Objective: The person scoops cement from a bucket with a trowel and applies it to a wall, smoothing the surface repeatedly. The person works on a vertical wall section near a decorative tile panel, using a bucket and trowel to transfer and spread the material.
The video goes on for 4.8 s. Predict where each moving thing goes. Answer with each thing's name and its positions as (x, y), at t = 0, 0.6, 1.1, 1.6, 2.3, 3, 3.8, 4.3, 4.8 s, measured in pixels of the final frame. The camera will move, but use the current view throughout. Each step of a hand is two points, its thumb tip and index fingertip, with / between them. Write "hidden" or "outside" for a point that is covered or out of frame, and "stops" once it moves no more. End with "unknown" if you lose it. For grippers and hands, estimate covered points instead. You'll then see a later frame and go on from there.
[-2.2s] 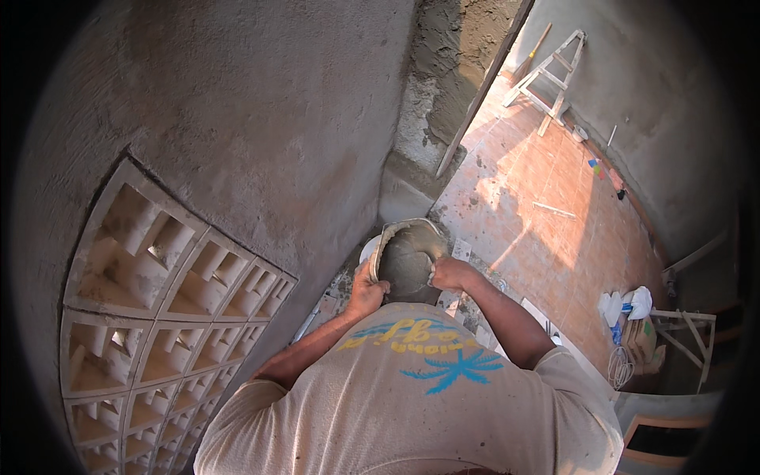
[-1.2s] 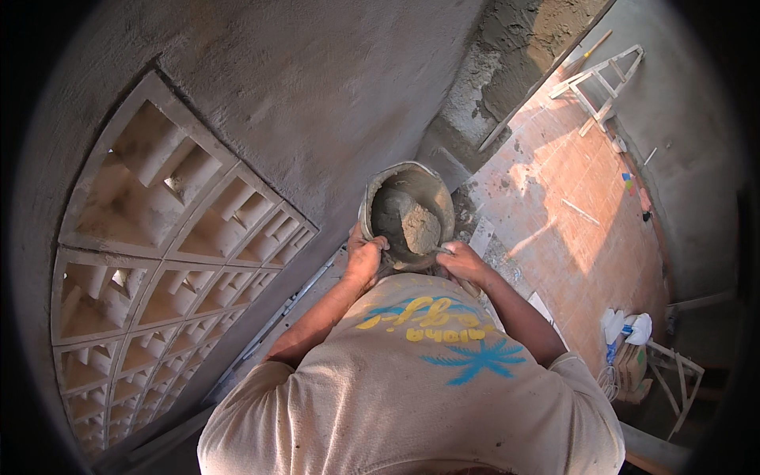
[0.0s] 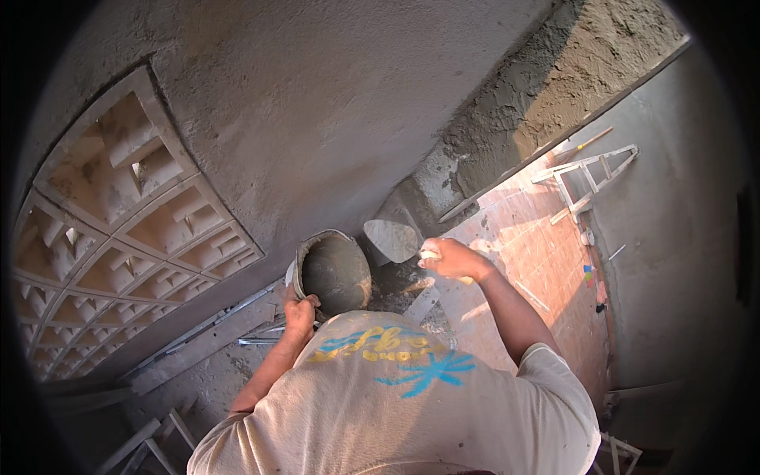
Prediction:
cement-coated white bucket: (331, 273) (361, 260) (317, 272) (300, 291) (363, 265) (313, 280) (362, 264) (361, 261) (322, 275)
metal trowel with wooden handle: (410, 248) (364, 278) (335, 269) (463, 193) (358, 283) (371, 258) (375, 262) (366, 282) (352, 268)
left hand: (315, 302)/(309, 277) (334, 287)/(332, 253) (299, 302)/(291, 276) (286, 319)/(279, 300) (344, 275)/(341, 259) (290, 288)/(286, 282) (344, 273)/(345, 263) (332, 268)/(330, 255) (300, 287)/(296, 282)
right hand: (426, 259)/(429, 255) (370, 295)/(375, 298) (357, 277)/(365, 271) (459, 198)/(463, 209) (365, 295)/(369, 295) (383, 257)/(389, 262) (375, 288)/(373, 283) (379, 297)/(384, 297) (371, 278)/(375, 272)

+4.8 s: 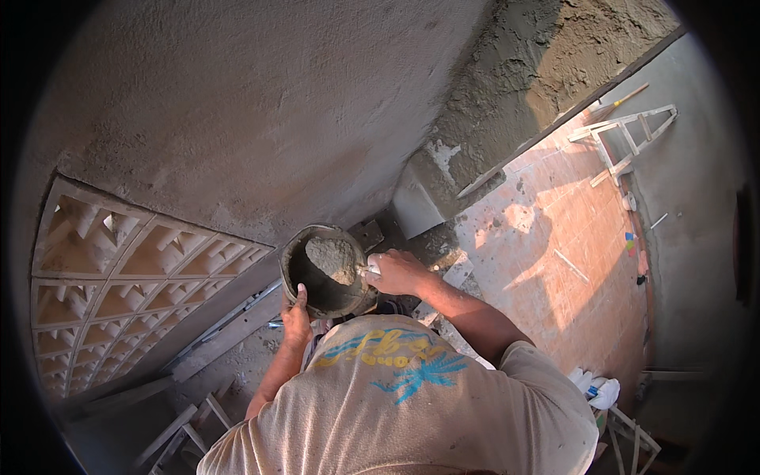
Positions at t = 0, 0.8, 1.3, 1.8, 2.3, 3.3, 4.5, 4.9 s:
cement-coated white bucket: (324, 270) (359, 271) (362, 267) (327, 263) (304, 298) (359, 271) (312, 294) (359, 272)
metal trowel with wooden handle: (350, 265) (393, 271) (361, 285) (359, 264) (428, 191) (357, 285) (458, 225) (389, 259)
left hand: (301, 286)/(300, 279) (333, 279)/(332, 269) (340, 277)/(345, 261) (302, 274)/(303, 263) (289, 313)/(285, 308) (334, 283)/(336, 268) (291, 305)/(288, 300) (334, 280)/(333, 267)
right hand: (370, 275)/(378, 266) (411, 281)/(414, 275) (365, 298)/(370, 293) (372, 279)/(382, 268) (426, 198)/(436, 205) (363, 302)/(367, 293) (457, 227)/(459, 238) (384, 287)/(387, 282)

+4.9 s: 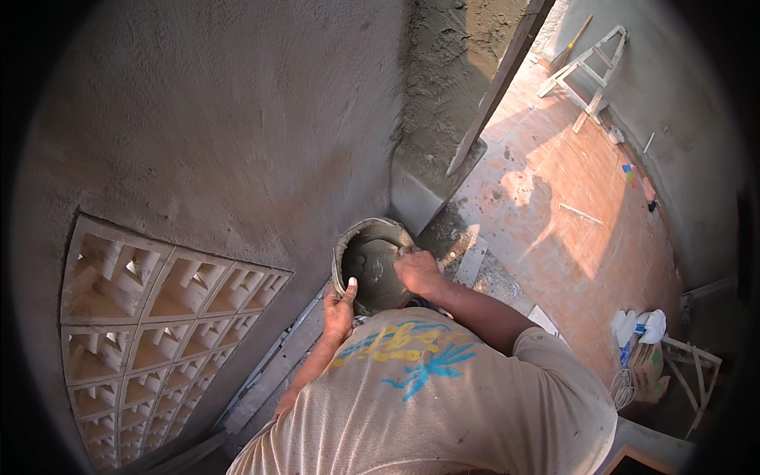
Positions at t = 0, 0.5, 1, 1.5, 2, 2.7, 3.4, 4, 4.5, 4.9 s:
cement-coated white bucket: (374, 266) (375, 255) (365, 252) (335, 300) (350, 302) (360, 280) (340, 267) (328, 316) (334, 311) (340, 258)
metal trowel with wooden handle: (399, 248) (379, 273) (376, 275) (372, 243) (433, 247) (377, 269) (360, 277) (367, 239) (397, 214) (352, 233)
left hand: (353, 280)/(349, 270) (359, 274)/(357, 261) (337, 275)/(334, 264) (319, 320)/(315, 316) (330, 323)/(326, 318) (343, 294)/(340, 278) (318, 287)/(315, 276) (313, 336)/(307, 331) (322, 334)/(315, 331) (320, 277)/(316, 268)
right hand: (402, 275)/(404, 270) (390, 280)/(393, 277) (391, 286)/(402, 284) (388, 243)/(394, 241) (440, 258)/(444, 257) (380, 293)/(381, 290) (370, 290)/(384, 289) (382, 236)/(387, 232) (406, 218)/(414, 220) (369, 256)/(368, 252)

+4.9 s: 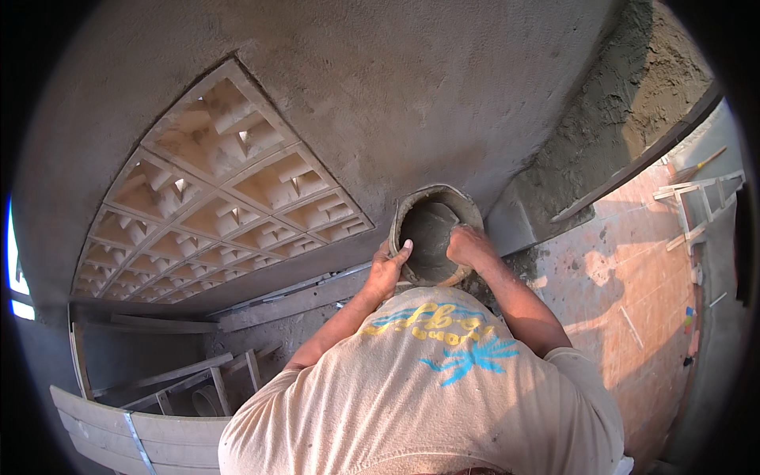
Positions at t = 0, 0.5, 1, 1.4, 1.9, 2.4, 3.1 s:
cement-coated white bucket: (435, 235) (433, 226) (440, 230) (447, 224) (435, 223) (435, 225) (429, 228)
metal trowel with wooden handle: (455, 221) (453, 214) (441, 246) (476, 218) (464, 247) (468, 247) (471, 246)
left hand: (409, 241)/(407, 231) (413, 240)/(408, 222) (411, 241)/(409, 221) (418, 234)/(419, 216) (411, 235)/(411, 218) stops
right hand: (458, 249)/(458, 245) (451, 250)/(447, 241) (442, 250)/(446, 257) (471, 244)/(477, 232) (468, 253)/(468, 253) (472, 250)/(473, 252) (475, 256)/(472, 245)

